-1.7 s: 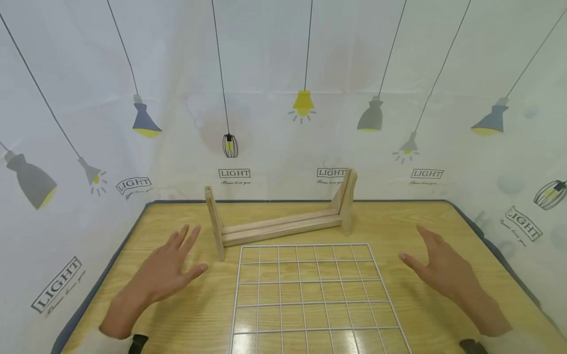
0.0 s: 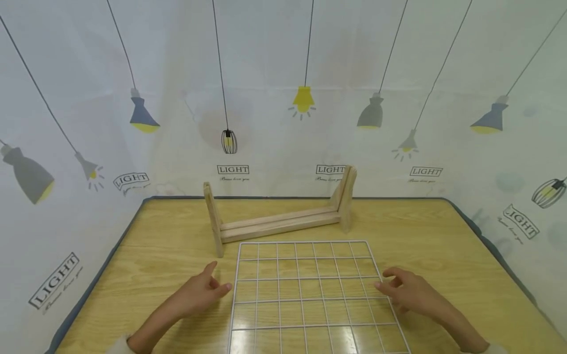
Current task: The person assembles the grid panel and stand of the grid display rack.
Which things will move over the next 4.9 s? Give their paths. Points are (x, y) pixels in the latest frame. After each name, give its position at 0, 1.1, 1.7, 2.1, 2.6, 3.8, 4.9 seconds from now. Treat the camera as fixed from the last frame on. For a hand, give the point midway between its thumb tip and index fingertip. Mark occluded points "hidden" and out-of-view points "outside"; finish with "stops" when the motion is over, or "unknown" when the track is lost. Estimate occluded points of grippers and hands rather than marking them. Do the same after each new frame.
white wire grid panel: (312, 300) (312, 300) (311, 296) (312, 294) (312, 287) (307, 264) (301, 230)
left hand: (227, 269) (239, 277) (239, 285) (244, 284) (244, 273) (231, 220) (221, 197)
right hand: (375, 274) (378, 278) (378, 285) (379, 282) (382, 272) (376, 228) (378, 196)

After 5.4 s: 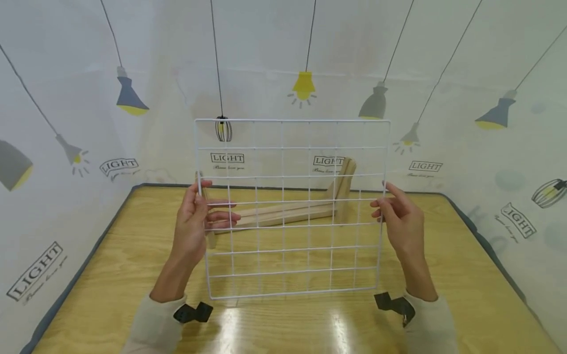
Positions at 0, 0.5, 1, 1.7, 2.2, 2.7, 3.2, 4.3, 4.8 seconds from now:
white wire grid panel: (296, 223) (298, 218) (304, 221) (316, 226) (322, 229) (324, 229) (336, 221) (339, 217) (340, 216)
left hand: (211, 186) (209, 186) (216, 188) (229, 194) (237, 199) (239, 201) (213, 191) (210, 192) (209, 197)
right hand: (377, 190) (365, 190) (308, 213) (306, 216) (313, 214) (313, 215) (321, 212) stops

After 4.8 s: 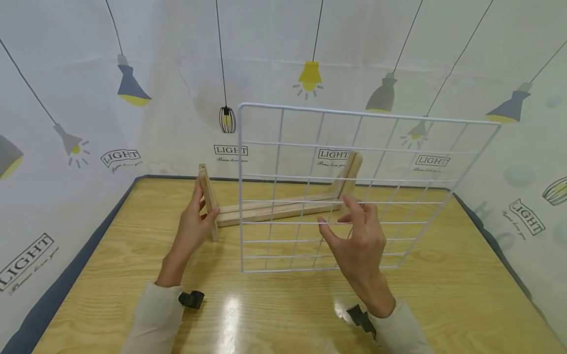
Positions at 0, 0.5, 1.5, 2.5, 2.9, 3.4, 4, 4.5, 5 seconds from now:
white wire grid panel: (346, 211) (348, 211) (347, 211) (349, 205) (352, 188) (353, 166) (355, 138) (354, 115) (355, 107)
wooden rack stand: (279, 209) (279, 208) (298, 220) (312, 229) (311, 233) stops
left hand: (213, 191) (212, 192) (228, 196) (240, 204) stops
right hand: (331, 207) (332, 206) (331, 206) (333, 201) (336, 186) (339, 168) (340, 145) (339, 126) (339, 116)

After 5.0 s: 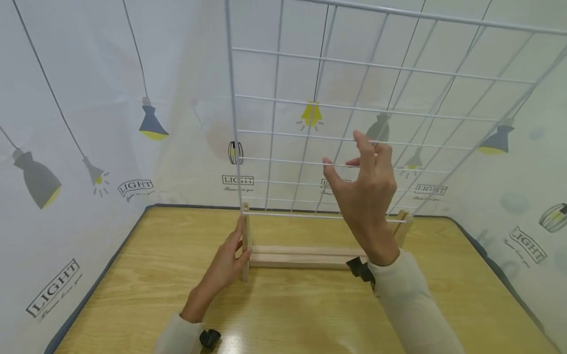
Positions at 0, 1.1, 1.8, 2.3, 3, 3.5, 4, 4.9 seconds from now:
white wire grid panel: (353, 139) (350, 132) (349, 133) (350, 137) (349, 143) (347, 145) (346, 148) (345, 154)
right hand: (339, 147) (334, 140) (333, 141) (332, 145) (330, 149) (328, 152) (328, 154) (326, 160)

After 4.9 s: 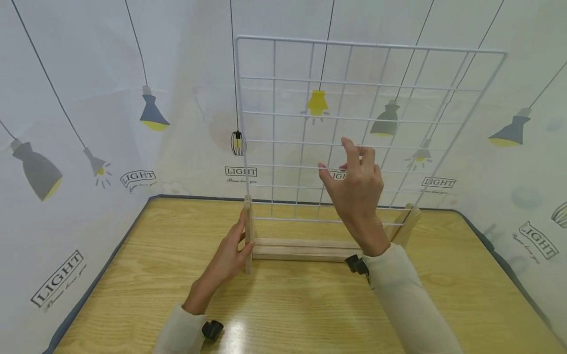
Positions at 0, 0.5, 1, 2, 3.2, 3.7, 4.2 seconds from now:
left hand: (252, 222) (252, 223) (249, 195) (262, 167) stops
right hand: (331, 153) (331, 154) (331, 156) (344, 159) (429, 150) (427, 152) (427, 155)

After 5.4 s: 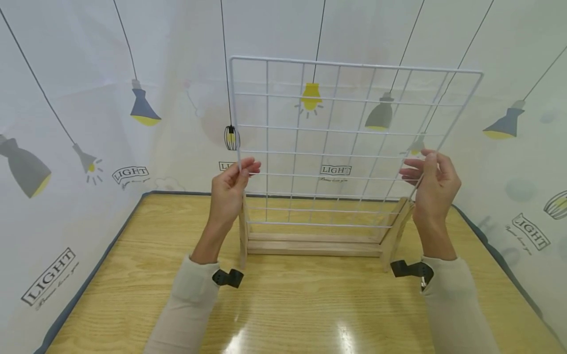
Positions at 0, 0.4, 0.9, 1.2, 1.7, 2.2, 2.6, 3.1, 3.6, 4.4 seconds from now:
white wire grid panel: (339, 156) (340, 158) (337, 160) (337, 162) (338, 164) (336, 167) (336, 169) (336, 172) (335, 175) (335, 178)
right hand: (417, 154) (417, 155) (415, 156) (414, 157) (412, 161) (411, 163) (410, 164) (408, 166) stops

